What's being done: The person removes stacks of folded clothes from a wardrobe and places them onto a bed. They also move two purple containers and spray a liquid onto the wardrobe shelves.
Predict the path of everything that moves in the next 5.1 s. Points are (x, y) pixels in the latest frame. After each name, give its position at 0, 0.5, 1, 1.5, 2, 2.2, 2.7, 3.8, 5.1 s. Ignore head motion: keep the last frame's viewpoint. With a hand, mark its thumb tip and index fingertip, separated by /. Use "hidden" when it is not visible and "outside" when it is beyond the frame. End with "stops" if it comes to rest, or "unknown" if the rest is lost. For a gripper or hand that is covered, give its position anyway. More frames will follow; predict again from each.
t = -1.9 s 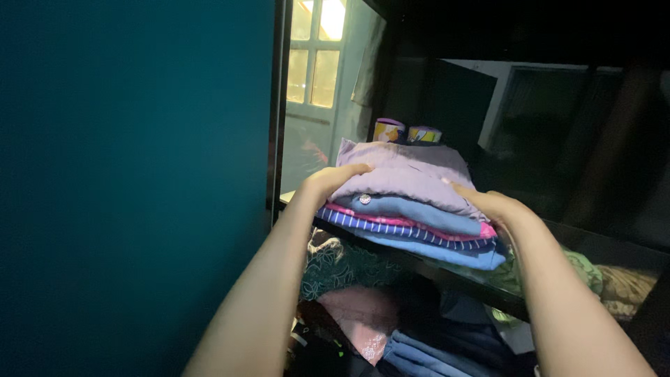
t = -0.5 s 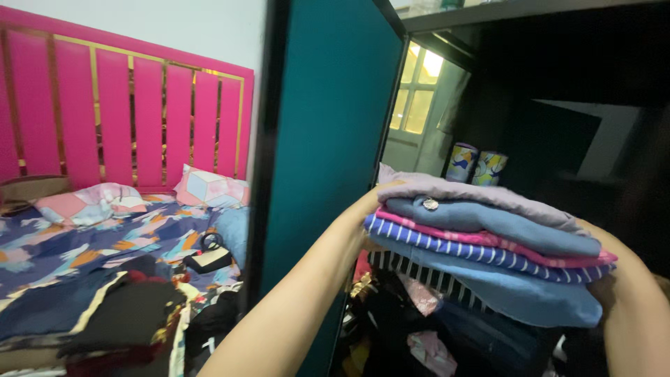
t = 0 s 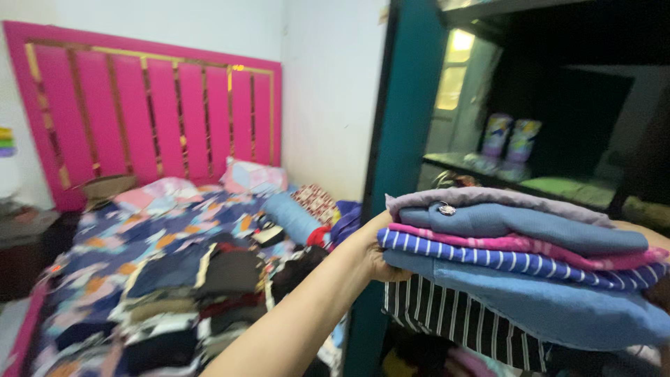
stack of folded clothes with lilac top: (518, 267) (281, 295) (216, 232) (202, 226) (216, 274) (214, 281) (213, 274) (209, 268) (209, 268)
left hand: (436, 201)/(456, 222) (162, 256)/(191, 274) (130, 194)/(152, 203) (158, 213)/(168, 218) (177, 265)/(177, 275) (176, 265)/(173, 276) (173, 274)/(161, 284) (285, 219)/(303, 223) (531, 136)/(513, 119)
right hand: (568, 245)/(543, 234) (321, 270)/(312, 258) (243, 200)/(240, 198) (217, 203)/(224, 194) (230, 257)/(238, 251) (233, 265)/(243, 260) (237, 267)/(245, 266) (366, 234)/(362, 231) (546, 141)/(566, 130)

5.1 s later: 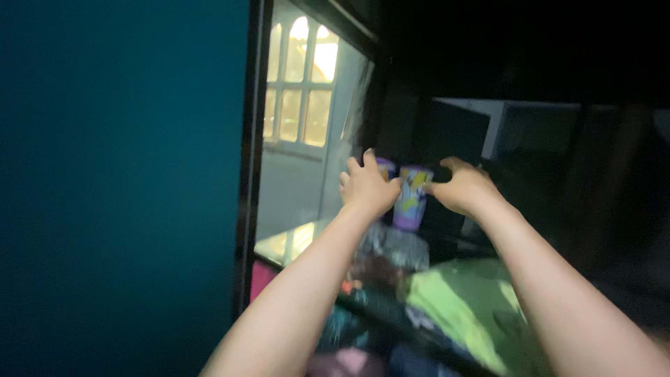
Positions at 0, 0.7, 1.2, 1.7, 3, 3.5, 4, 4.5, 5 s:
purple cartoon-printed container: (383, 183) (400, 185) (394, 197) (304, 213) hidden hidden hidden hidden hidden
purple cartoon-printed container: (412, 197) (431, 196) (432, 193) (418, 213) hidden hidden hidden hidden hidden
left hand: (400, 183)/(366, 150) (412, 179)/(390, 147) (415, 171)/(374, 149) (336, 166)/(272, 131) unknown
right hand: (425, 188)/(449, 164) (424, 185)/(451, 165) (420, 174)/(456, 142) (401, 185)/(448, 140) unknown

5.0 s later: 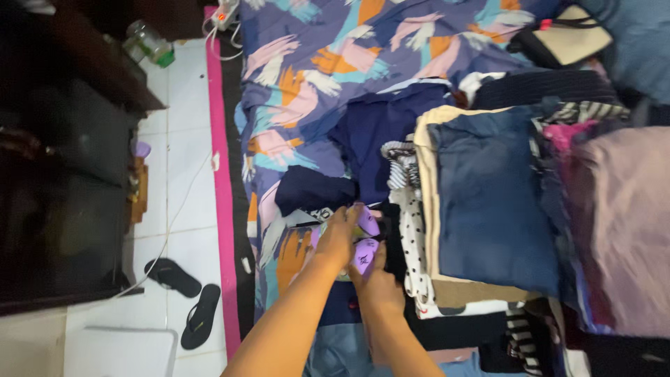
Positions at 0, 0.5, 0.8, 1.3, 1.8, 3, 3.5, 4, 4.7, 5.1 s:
left hand: (348, 238)/(358, 202) (560, 292)/(548, 242) unknown
right hand: (349, 270)/(385, 243) (559, 338)/(562, 304) unknown

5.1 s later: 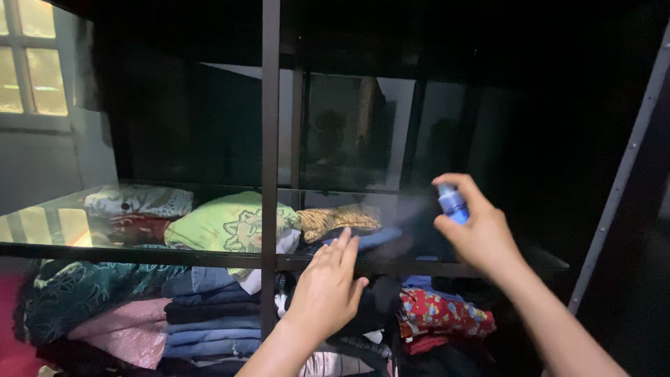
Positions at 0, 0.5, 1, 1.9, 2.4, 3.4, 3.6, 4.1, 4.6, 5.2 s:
small blue spray bottle: (453, 207) (489, 189) (458, 212) (458, 176) (435, 191) (668, 284) outside hidden hidden hidden
left hand: (363, 282)/(352, 241) (382, 258)/(354, 257) (351, 222)/(341, 198) (336, 206)/(312, 182) (338, 203)/(313, 178) (370, 214)/(347, 184) (588, 358)/(558, 302) unknown
right hand: (440, 220)/(442, 179) (481, 200)/(487, 169) (446, 229)/(446, 191) (448, 184)/(457, 159) (425, 205)/(420, 174) (625, 283)/outside outside unknown

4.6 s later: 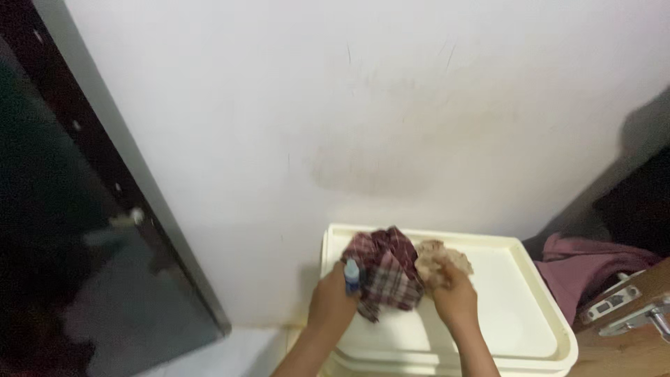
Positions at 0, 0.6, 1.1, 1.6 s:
small blue spray bottle: (352, 279) (322, 273) (342, 298) hidden
beige cleaning rag: (442, 263) (403, 259) (408, 225) hidden
left hand: (356, 291)/(347, 268) (324, 286)/(315, 271) (347, 253)/(324, 235) outside
right hand: (427, 279)/(431, 258) (409, 271)/(418, 260) (417, 214)/(419, 208) outside

